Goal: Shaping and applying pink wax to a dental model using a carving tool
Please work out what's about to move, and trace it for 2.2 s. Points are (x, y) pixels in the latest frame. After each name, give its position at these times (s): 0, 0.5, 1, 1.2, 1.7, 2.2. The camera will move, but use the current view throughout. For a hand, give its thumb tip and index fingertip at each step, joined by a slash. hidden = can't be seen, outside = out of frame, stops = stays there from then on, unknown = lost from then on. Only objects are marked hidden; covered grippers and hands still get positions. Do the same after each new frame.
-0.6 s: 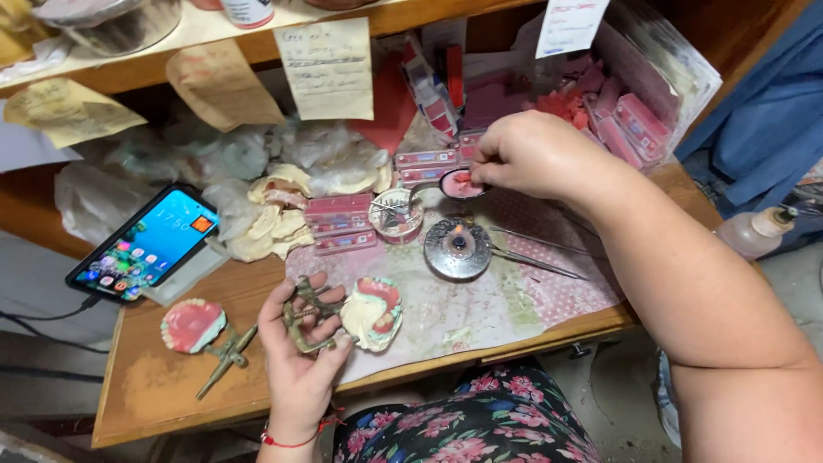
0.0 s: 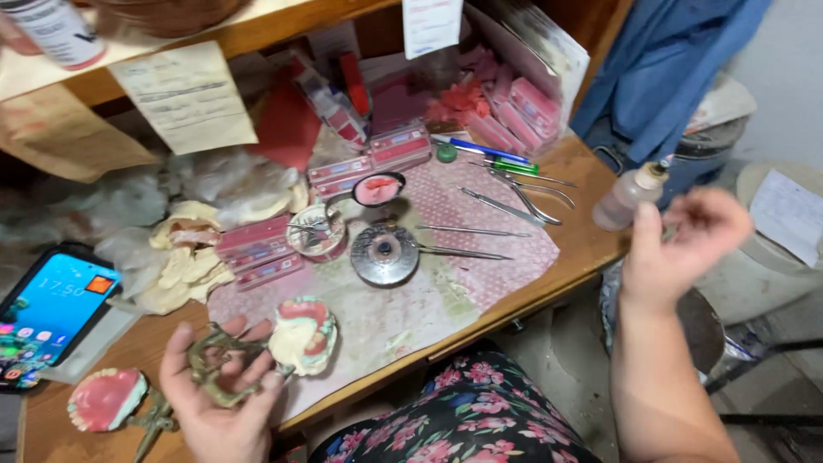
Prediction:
dental model on brass articulator: (273, 349) (292, 313) (287, 315) (287, 314) (288, 314) (280, 330)
translucent plastic alcohol torch bottle: (628, 197) (527, 248) (376, 321) (377, 320) (370, 332) (384, 326)
left hand: (279, 380)/(192, 331) (267, 335)/(212, 295) (275, 333)/(204, 295) (274, 333)/(205, 293) (282, 334)/(208, 294) (240, 344)/(210, 296)
right hand: (651, 206)/(701, 202) (500, 275)/(537, 232) (369, 361)/(378, 293) (369, 360)/(381, 293) (363, 370)/(368, 305) (380, 370)/(387, 298)

